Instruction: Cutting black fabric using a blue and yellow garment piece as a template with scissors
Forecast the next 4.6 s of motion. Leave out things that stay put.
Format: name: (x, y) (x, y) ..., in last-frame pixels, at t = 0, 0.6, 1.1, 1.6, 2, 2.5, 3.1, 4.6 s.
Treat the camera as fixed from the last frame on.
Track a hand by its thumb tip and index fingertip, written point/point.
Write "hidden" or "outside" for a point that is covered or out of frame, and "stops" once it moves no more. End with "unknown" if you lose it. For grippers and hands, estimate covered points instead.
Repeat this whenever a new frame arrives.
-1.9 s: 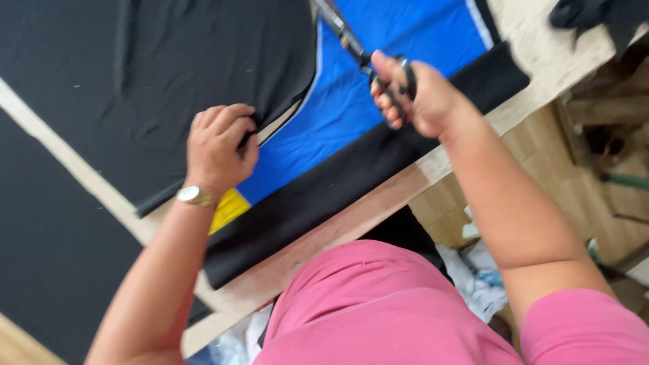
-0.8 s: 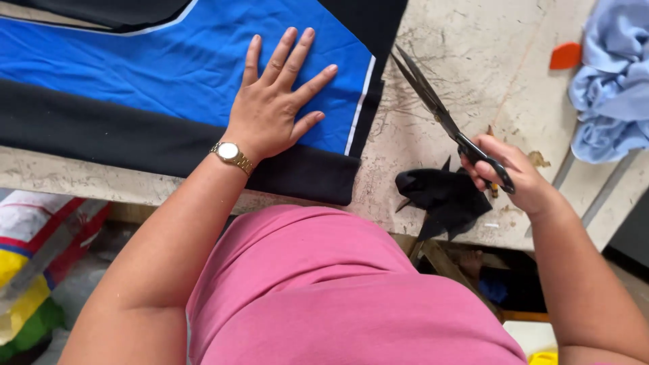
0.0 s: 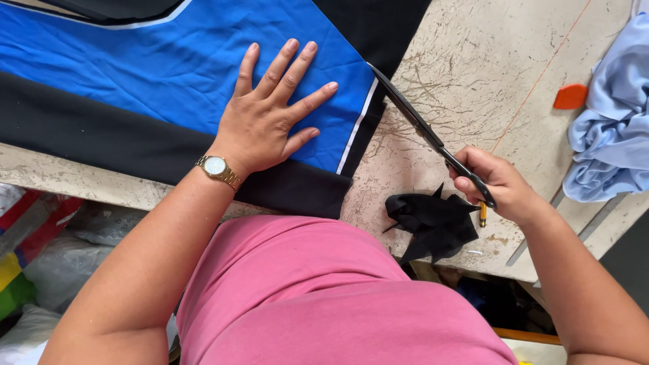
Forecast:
black tailor's scissors: (434, 140) (420, 127) (402, 104) (390, 90) (386, 82) (368, 65) (342, 41) (427, 15)
black fabric piece: (132, 140) (126, 139) (120, 139) (124, 141) (119, 140) (118, 140) (111, 140) (87, 129)
left hand: (322, 130)/(339, 84) (320, 129)/(339, 85) (319, 129)/(336, 84) (319, 129)/(336, 84) (318, 130)/(335, 83) (319, 128)/(335, 83) (318, 128)/(332, 82) (275, 34)/(290, 7)
right hand: (457, 183)/(455, 178) (440, 169)/(443, 165) (427, 149)/(426, 145) (420, 135)/(420, 134) (412, 128)/(423, 125) (392, 105)/(405, 106) (375, 87)/(390, 87) (442, 74)/(449, 71)

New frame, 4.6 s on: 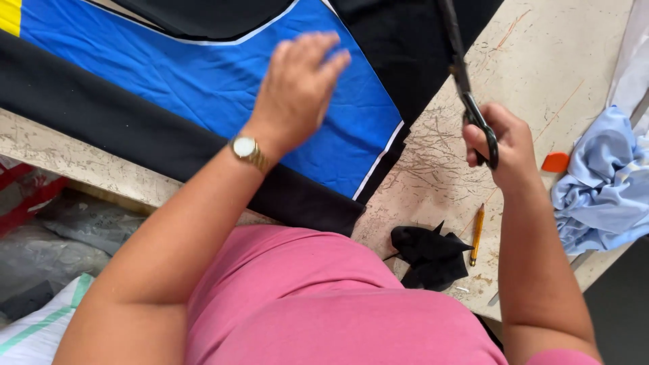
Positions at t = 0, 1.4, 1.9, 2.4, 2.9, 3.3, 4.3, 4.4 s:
black tailor's scissors: (463, 83) (479, 153) (479, 153) (479, 153) (479, 153) (479, 193) (424, 307) (424, 305)
black fabric piece: (147, 127) (265, 154) (241, 161) (229, 156) (243, 181) (258, 190) (263, 190) (263, 190)
blue and yellow garment piece: (208, 83) (125, 50) (123, 39) (119, 22) (188, 101) hidden hidden hidden
left hand: (330, 73)/(348, 54) (245, 181)/(252, 178) (205, 153)/(174, 103) (178, 145)/(163, 89) (304, 218)/(307, 213) (357, 217)/(336, 212) (344, 208)/(336, 212) (344, 208)/(336, 212)
right hand: (464, 129)/(467, 128) (348, 189)/(346, 181) (329, 217)/(340, 200) (314, 237)/(326, 221) (467, 163)/(491, 152) (472, 174)/(474, 161) (452, 290)/(428, 275) (452, 290)/(426, 271)

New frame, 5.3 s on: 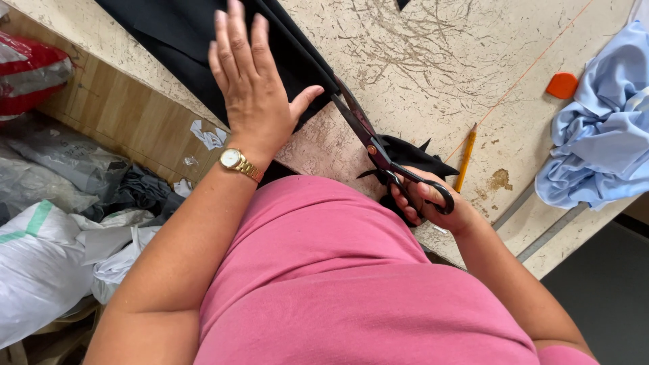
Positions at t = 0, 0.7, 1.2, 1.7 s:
black tailor's scissors: (381, 156) (374, 146) (365, 143) (345, 128)
left hand: (327, 91)/(258, 18) (323, 100)/(241, 21) stops
right hand: (421, 188)/(393, 191) (422, 184)/(381, 167) (416, 178)/(391, 183) (399, 160)/(386, 172)

